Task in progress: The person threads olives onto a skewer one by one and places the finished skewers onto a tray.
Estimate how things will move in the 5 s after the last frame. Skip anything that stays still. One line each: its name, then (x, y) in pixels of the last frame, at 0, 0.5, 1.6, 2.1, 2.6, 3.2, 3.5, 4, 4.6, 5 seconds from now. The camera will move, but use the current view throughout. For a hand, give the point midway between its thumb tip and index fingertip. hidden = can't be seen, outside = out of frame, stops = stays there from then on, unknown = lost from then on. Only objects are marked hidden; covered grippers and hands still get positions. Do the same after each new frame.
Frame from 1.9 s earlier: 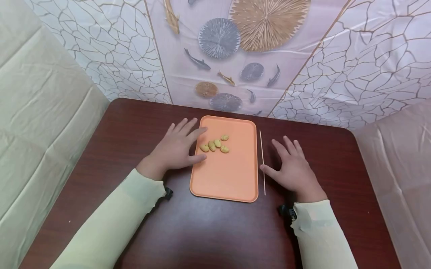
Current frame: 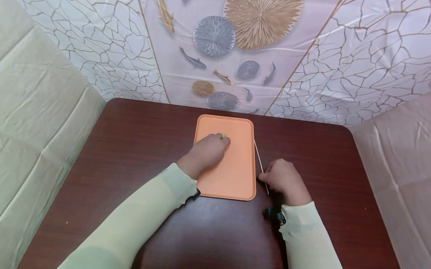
wooden skewer: (261, 164) (270, 148) (236, 148) (228, 154) (227, 154) (227, 155) (226, 155) (225, 150) (222, 146) (223, 146)
green olive: hidden (223, 144) (205, 134) (200, 133) (201, 133) (203, 137) (206, 139) (216, 145) (228, 154) (233, 157)
left hand: (229, 147) (229, 144) (210, 134) (205, 132) (206, 132) (209, 137) (211, 139) (221, 145) (233, 154) (238, 158)
right hand: (270, 179) (279, 170) (257, 166) (251, 169) (249, 169) (249, 170) (247, 169) (244, 166) stops

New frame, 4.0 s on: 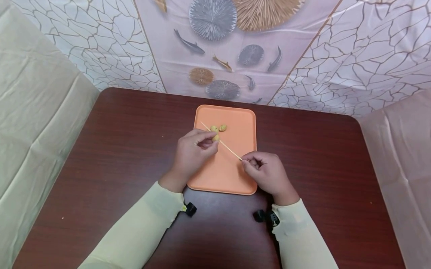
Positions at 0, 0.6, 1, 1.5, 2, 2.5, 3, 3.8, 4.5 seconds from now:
wooden skewer: (225, 144) (223, 140) (223, 140) (223, 140) (223, 140) (226, 138) stops
green olive: (215, 138) (229, 148) (234, 152) (237, 153) (237, 154) (240, 152) stops
left hand: (221, 138) (234, 149) (239, 152) (242, 154) (242, 155) (228, 143) (208, 137) (205, 140) (205, 136)

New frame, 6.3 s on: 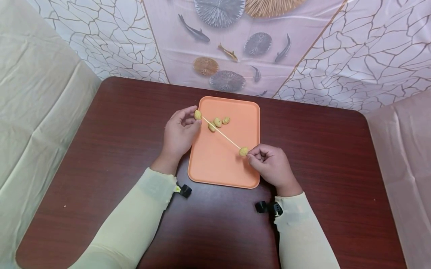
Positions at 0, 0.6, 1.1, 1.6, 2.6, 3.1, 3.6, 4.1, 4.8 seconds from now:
green olive: (198, 114) (199, 115) (200, 115) (202, 118) (208, 123) (212, 126) (217, 130) (222, 134) (228, 139)
left hand: (204, 114) (205, 114) (205, 116) (208, 118) (213, 124) (217, 126) (222, 130) (227, 134) (234, 140)

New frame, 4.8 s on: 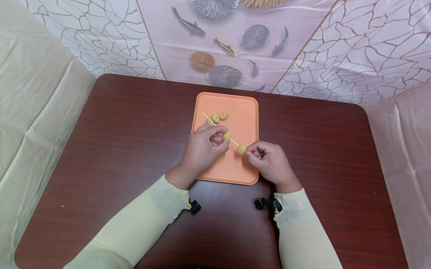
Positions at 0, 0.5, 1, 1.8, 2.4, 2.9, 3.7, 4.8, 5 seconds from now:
wooden skewer: (225, 134) (224, 135) (225, 135) (225, 133) (235, 127) (234, 128) (232, 130) (227, 132) (227, 132)
green olive: (241, 149) (241, 150) (241, 149) (241, 148) (252, 142) (252, 143) (250, 144) (246, 147) (246, 147)
green olive: (226, 135) (231, 140) (231, 141) (233, 140) (243, 135) (243, 136) (241, 137) (237, 140) (237, 140)
green olive: (209, 123) (209, 123) (209, 123) (209, 123) (209, 123) (209, 123) (208, 122) (201, 113) (201, 112)
left hand: (232, 137) (236, 140) (237, 142) (238, 141) (215, 120) (216, 121) (213, 122) (207, 113) (207, 112)
right hand: (249, 153) (249, 154) (249, 153) (249, 151) (259, 147) (260, 148) (257, 149) (254, 151) (254, 151)

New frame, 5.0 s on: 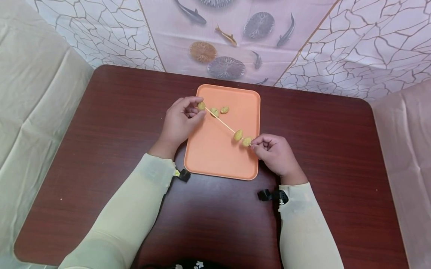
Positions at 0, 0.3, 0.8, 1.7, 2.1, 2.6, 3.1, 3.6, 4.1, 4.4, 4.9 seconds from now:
wooden skewer: (228, 127) (228, 127) (228, 128) (227, 128) (227, 128) (228, 128) (228, 129) (229, 130) (229, 130) (230, 128) (237, 120)
green olive: (247, 142) (247, 142) (246, 142) (246, 142) (246, 142) (246, 142) (246, 142) (245, 142) (245, 142) (246, 140) (254, 135)
green olive: (238, 135) (238, 136) (237, 136) (237, 136) (237, 136) (237, 137) (236, 136) (237, 137) (237, 136) (238, 134) (245, 128)
green olive: (201, 106) (202, 105) (203, 109) (214, 116) (218, 121) (222, 124) (225, 128) (228, 131) (229, 131) (230, 129) (237, 123)
left hand: (208, 106) (207, 105) (210, 109) (219, 118) (223, 122) (227, 126) (231, 129) (234, 132) (234, 132) (235, 129) (218, 113)

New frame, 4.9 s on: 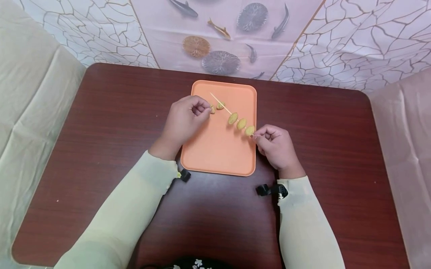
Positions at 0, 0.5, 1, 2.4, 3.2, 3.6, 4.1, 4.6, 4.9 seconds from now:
wooden skewer: (233, 117) (232, 117) (231, 117) (226, 120) stops
green olive: (212, 110) (212, 110) (212, 104) (199, 98) (198, 96) (199, 97) (201, 101) (204, 104) (207, 106)
left hand: (213, 110) (218, 109) (216, 108) (207, 99) (204, 96) (206, 98) (208, 102) (211, 105) (213, 107)

